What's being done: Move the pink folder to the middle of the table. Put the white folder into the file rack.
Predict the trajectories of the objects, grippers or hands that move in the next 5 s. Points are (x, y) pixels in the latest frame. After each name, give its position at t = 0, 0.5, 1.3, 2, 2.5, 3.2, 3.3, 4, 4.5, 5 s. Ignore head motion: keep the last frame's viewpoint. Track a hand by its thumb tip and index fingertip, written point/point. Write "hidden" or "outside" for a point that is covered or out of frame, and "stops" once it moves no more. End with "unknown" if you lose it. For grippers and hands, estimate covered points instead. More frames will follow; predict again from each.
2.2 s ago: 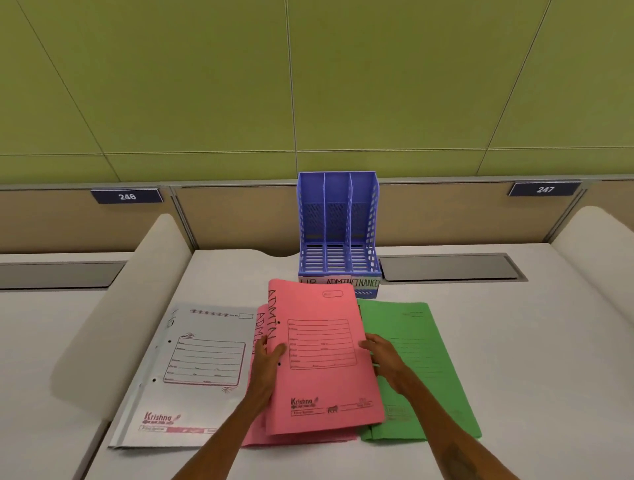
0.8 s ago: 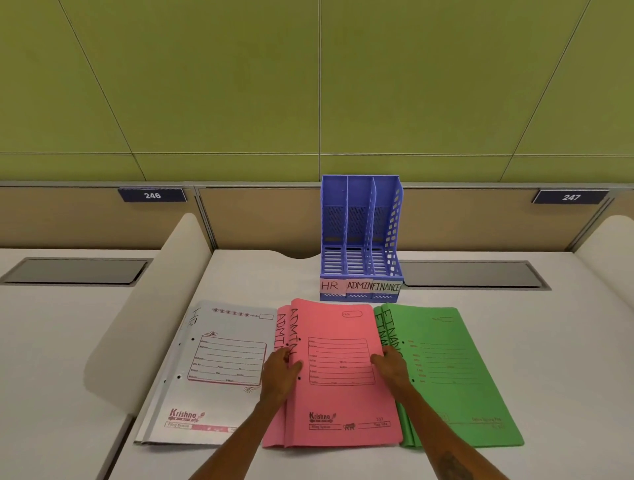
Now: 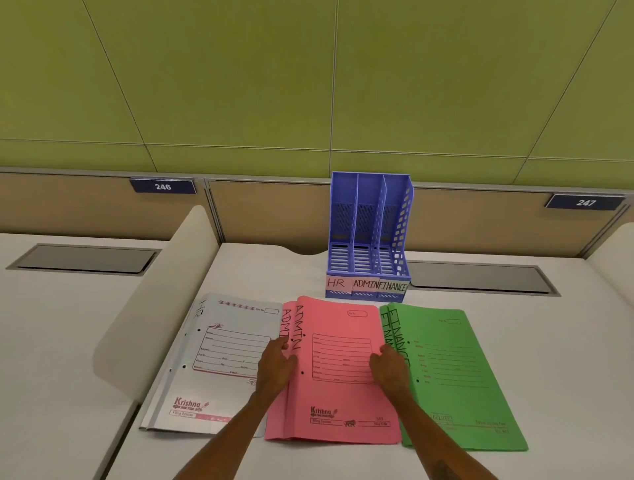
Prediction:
white HR folder: (224, 360) (224, 360) (224, 360) (223, 361) (226, 357) (228, 278) (234, 262) (299, 235) (351, 209) (359, 192)
left hand: (296, 353)/(290, 339) (278, 354)/(271, 338) (212, 366)/(189, 348) (198, 363)/(172, 358) (202, 351)/(179, 353) (210, 289)/(192, 283) (220, 284)/(202, 277) unknown
right hand: (376, 358)/(378, 356) (363, 348)/(371, 339) (259, 355)/(265, 330) (244, 383)/(246, 358) (246, 379)/(249, 356) (218, 290)/(239, 275) (216, 274)/(241, 263) (279, 260)/(301, 247) (331, 241)/(357, 226) (342, 216)/(365, 205)

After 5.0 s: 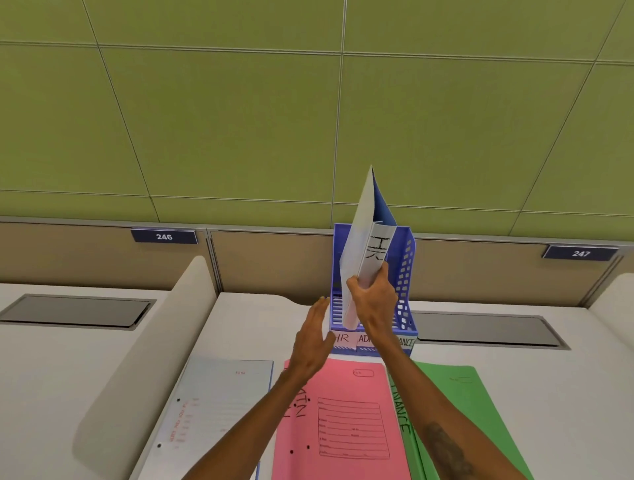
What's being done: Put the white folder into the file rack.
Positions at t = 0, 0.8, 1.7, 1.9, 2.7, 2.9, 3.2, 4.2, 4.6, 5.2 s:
white HR folder: (367, 249) (345, 262) (334, 275) stops
white HR folder: (213, 416) (213, 416) (213, 416) (213, 416) (213, 416) (213, 416) (206, 441) (232, 319) (253, 323) (313, 255)
left hand: (343, 329)/(328, 300) (262, 365)/(261, 346) (249, 380)/(247, 359) (248, 385)/(246, 364) (182, 444)/(154, 428) (177, 446)/(148, 436) (173, 445)/(147, 444) (226, 365)/(215, 352) (294, 382)/(268, 357) (335, 341)/(309, 312)
right hand: (351, 275)/(373, 263) (333, 294)/(348, 280) (329, 315)/(349, 298) (329, 326)/(345, 310) (249, 435)/(247, 426) (247, 442)/(244, 429) (249, 445)/(247, 435) (206, 325)/(236, 309) (258, 335)/(267, 324) (321, 292)/(326, 290)

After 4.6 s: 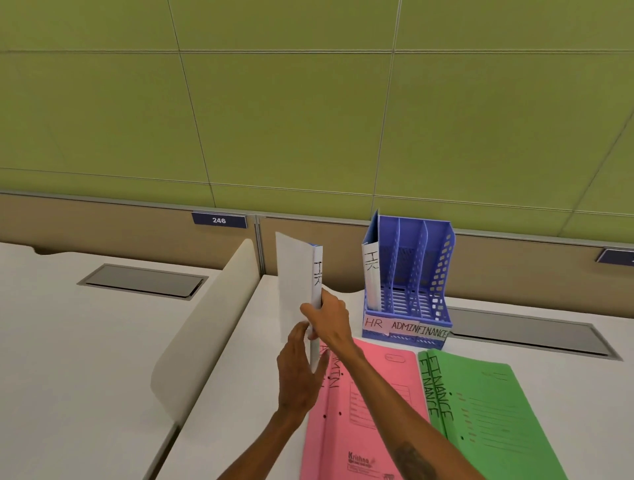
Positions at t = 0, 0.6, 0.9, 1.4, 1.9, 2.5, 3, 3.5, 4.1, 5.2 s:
white HR folder: (300, 292) (354, 234) (409, 186) (490, 190) (437, 221) (421, 208) (402, 244) (390, 253) (393, 252) (384, 266)
left hand: (334, 347)/(311, 324) (372, 314)/(351, 286) (401, 285)/(383, 258) (436, 296)/(425, 263) (402, 306)/(386, 285) (367, 319)/(359, 298) (349, 332)/(343, 313) (336, 344)/(330, 326) (331, 348)/(324, 328) (338, 377)/(328, 364)
right hand: (303, 304)/(310, 296) (362, 267)/(367, 267) (415, 233)/(423, 238) (476, 228)/(489, 226) (426, 246)/(436, 243) (411, 242)/(419, 242) (394, 268)/(403, 267) (384, 279)/(395, 275) (384, 273)/(394, 269) (396, 382)/(405, 357)

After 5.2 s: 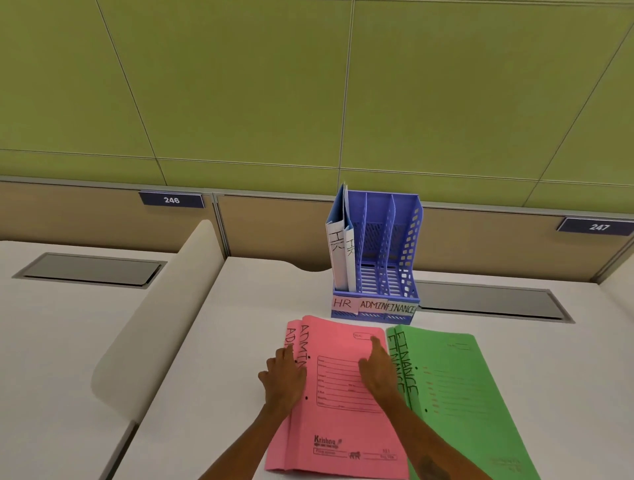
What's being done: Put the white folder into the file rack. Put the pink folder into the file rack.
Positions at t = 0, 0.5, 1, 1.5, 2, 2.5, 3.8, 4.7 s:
pink ADMIN folder: (347, 392) (349, 393) (347, 390) (351, 381) (360, 378) (378, 326) (405, 209) (375, 235)
left hand: (304, 363)/(293, 349) (310, 383)/(301, 373) (329, 384)/(310, 367) (336, 382)/(320, 347) (366, 353)/(353, 326) (388, 320)/(375, 287) (387, 292)/(377, 269) (312, 338)/(308, 319)
right hand: (363, 362)/(372, 336) (370, 395)/(365, 381) (370, 395)/(368, 375) (369, 389)/(374, 371) (371, 301)/(378, 321) (377, 282)/(393, 286) (397, 226)/(413, 211) (365, 256)/(378, 241)

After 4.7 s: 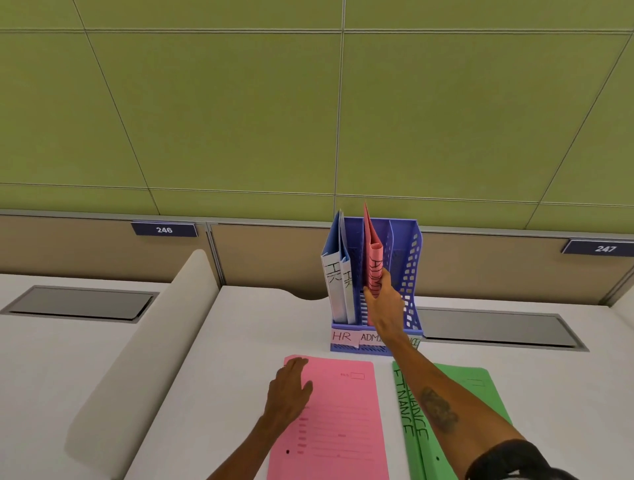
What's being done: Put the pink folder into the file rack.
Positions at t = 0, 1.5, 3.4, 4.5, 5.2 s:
pink ADMIN folder: (331, 421) (328, 442) (421, 315) (439, 267) (399, 241)
left hand: (310, 380)/(305, 358) (292, 443)/(275, 427) (435, 364)/(407, 336) (441, 367)/(407, 323) (376, 346)/(373, 318)
right hand: (364, 289)/(377, 271) (367, 437)/(377, 414) (439, 322)/(443, 301) (429, 294)/(459, 273) (389, 262)/(407, 246)

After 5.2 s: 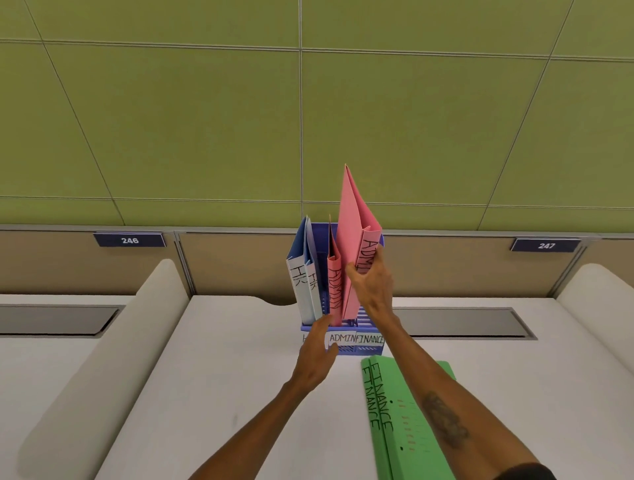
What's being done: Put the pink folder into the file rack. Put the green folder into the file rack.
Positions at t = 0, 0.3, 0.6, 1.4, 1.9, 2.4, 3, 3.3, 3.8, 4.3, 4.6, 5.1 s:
pink ADMIN folder: (358, 242) (358, 257) (355, 266) (354, 275) stops
green FINANCE folder: (418, 421) (418, 421) (418, 421) (418, 421) (418, 421) (432, 440) (437, 441) (437, 436) (447, 401) (440, 315) (439, 300) (412, 266)
left hand: (339, 344)/(336, 317) (328, 349)/(323, 323) (323, 357)/(317, 331) (325, 379)/(312, 348) (350, 426)/(343, 396) (392, 444)/(385, 419) (403, 430)/(400, 420) (432, 439)/(404, 403) (444, 413)/(423, 373) (440, 368)/(425, 337) (446, 367)/(423, 329) (417, 351)/(396, 315)
right hand: (347, 262)/(364, 247) (347, 275)/(362, 262) (343, 287)/(360, 273) (349, 316)/(374, 290) (403, 386)/(419, 362) (463, 441)/(477, 430) (475, 440)/(478, 429) (474, 438)/(477, 428) (463, 374)/(476, 370) (431, 319)/(442, 314) (433, 309)/(438, 304) (412, 287)/(418, 273)

